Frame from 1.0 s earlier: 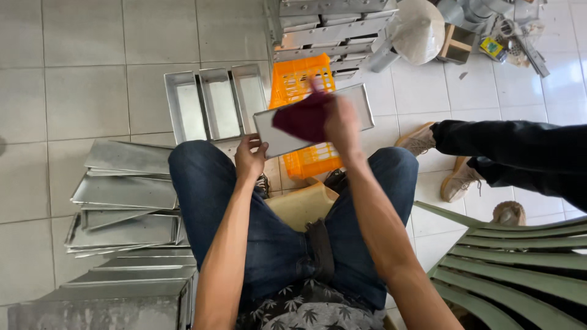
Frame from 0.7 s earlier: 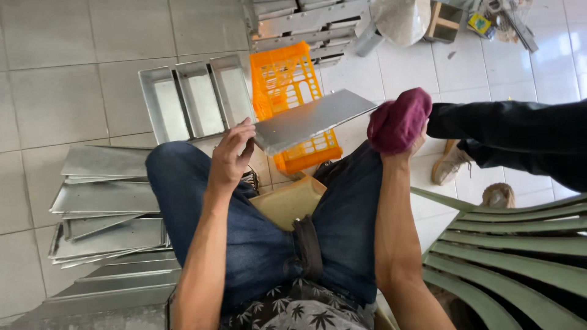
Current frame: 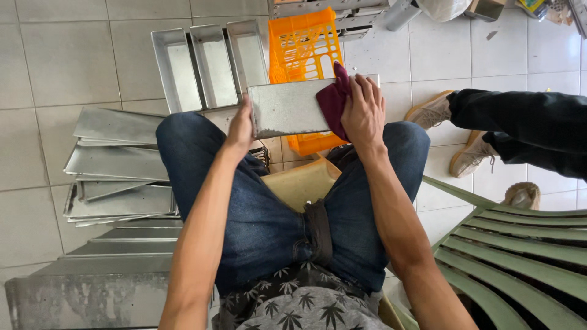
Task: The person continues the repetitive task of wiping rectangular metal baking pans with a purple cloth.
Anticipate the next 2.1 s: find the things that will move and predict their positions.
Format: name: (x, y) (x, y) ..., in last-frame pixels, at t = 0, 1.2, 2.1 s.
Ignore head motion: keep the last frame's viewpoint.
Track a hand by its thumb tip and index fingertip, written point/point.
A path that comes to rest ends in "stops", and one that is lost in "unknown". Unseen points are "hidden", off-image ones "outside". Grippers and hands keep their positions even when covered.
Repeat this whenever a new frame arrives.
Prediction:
purple cloth: (334, 103) (279, 123) (327, 105)
left hand: (243, 92)/(252, 100) (254, 99)/(263, 105) (262, 97)/(269, 105)
right hand: (349, 101)/(351, 82) (269, 133)/(261, 104) (339, 97)/(344, 76)

